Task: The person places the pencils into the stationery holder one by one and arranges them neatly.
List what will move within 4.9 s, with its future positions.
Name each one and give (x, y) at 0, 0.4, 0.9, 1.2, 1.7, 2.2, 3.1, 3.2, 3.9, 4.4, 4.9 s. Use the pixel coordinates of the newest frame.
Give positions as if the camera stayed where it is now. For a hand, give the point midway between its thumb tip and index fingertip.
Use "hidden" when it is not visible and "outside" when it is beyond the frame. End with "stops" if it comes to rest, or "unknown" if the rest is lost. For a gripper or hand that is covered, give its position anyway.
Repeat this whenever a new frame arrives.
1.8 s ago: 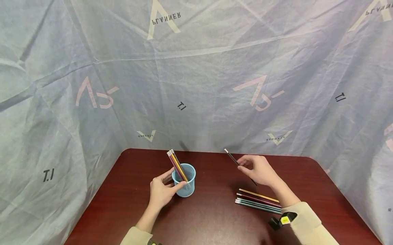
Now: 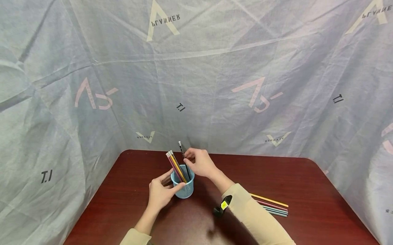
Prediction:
yellow pencil: (265, 199) (265, 199) (265, 199) (265, 199) (265, 199) (265, 199) (257, 196) (258, 197) (248, 176) (218, 166) (201, 163)
right hand: (186, 159) (184, 162) (183, 166) (184, 164) (212, 157) (243, 173) (261, 199) (261, 199) (251, 177) (220, 166) (202, 163)

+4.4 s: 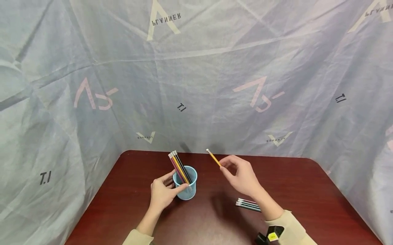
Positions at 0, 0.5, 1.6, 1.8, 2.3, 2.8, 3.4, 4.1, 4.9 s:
yellow pencil: (221, 167) (203, 164) (181, 171) (180, 171) (179, 172) stops
red pencil: (251, 201) (251, 201) (251, 201) (251, 201) (251, 201) (251, 201) (251, 201) (251, 201) (262, 200)
right hand: (222, 167) (203, 164) (184, 171) (183, 172) (183, 173) (186, 171) (224, 169) (256, 198) (256, 202)

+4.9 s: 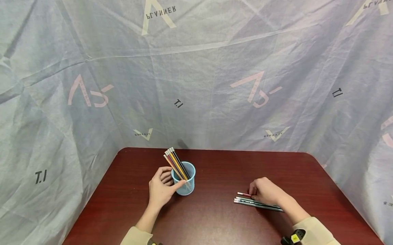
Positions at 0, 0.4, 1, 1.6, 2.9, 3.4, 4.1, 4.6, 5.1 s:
red pencil: (259, 197) (258, 186) (241, 164) (212, 154) (183, 167) (179, 167) stops
right hand: (253, 197) (252, 183) (236, 160) (210, 149) (181, 160) (179, 164) (191, 162) (237, 172) (256, 199)

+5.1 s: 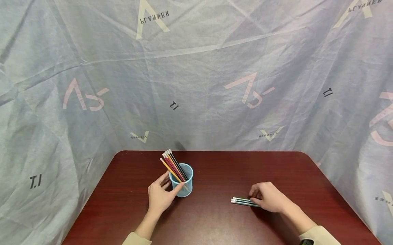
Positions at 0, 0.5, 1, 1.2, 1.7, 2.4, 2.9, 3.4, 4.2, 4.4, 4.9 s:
green pencil: (255, 201) (255, 200) (256, 201) (256, 198) (249, 176) (219, 151) (195, 148) (184, 163) (179, 167) stops
right hand: (252, 198) (252, 201) (252, 200) (251, 196) (245, 175) (220, 148) (198, 145) (186, 159) (180, 164) (180, 165) (189, 160)

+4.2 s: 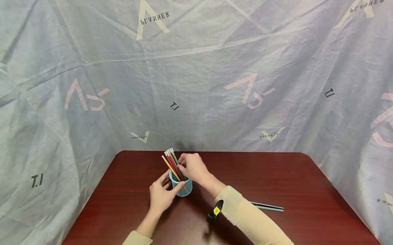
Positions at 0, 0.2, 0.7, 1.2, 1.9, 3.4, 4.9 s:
black pencil: (260, 204) (260, 204) (260, 204) (260, 204) (254, 203) (241, 168) (190, 154)
right hand: (180, 165) (180, 165) (189, 161) (224, 164) (245, 196) (234, 165) (193, 146)

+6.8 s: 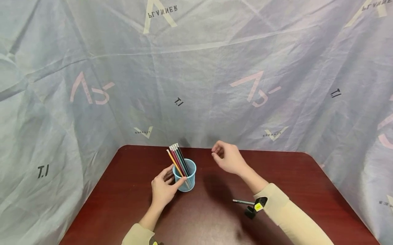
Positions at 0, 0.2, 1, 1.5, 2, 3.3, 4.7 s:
green pencil: (246, 202) (246, 202) (246, 202) (246, 202) (254, 205) (248, 168) (199, 148)
right hand: (214, 153) (224, 154) (249, 174) (252, 192) (254, 202) (242, 168) (198, 145)

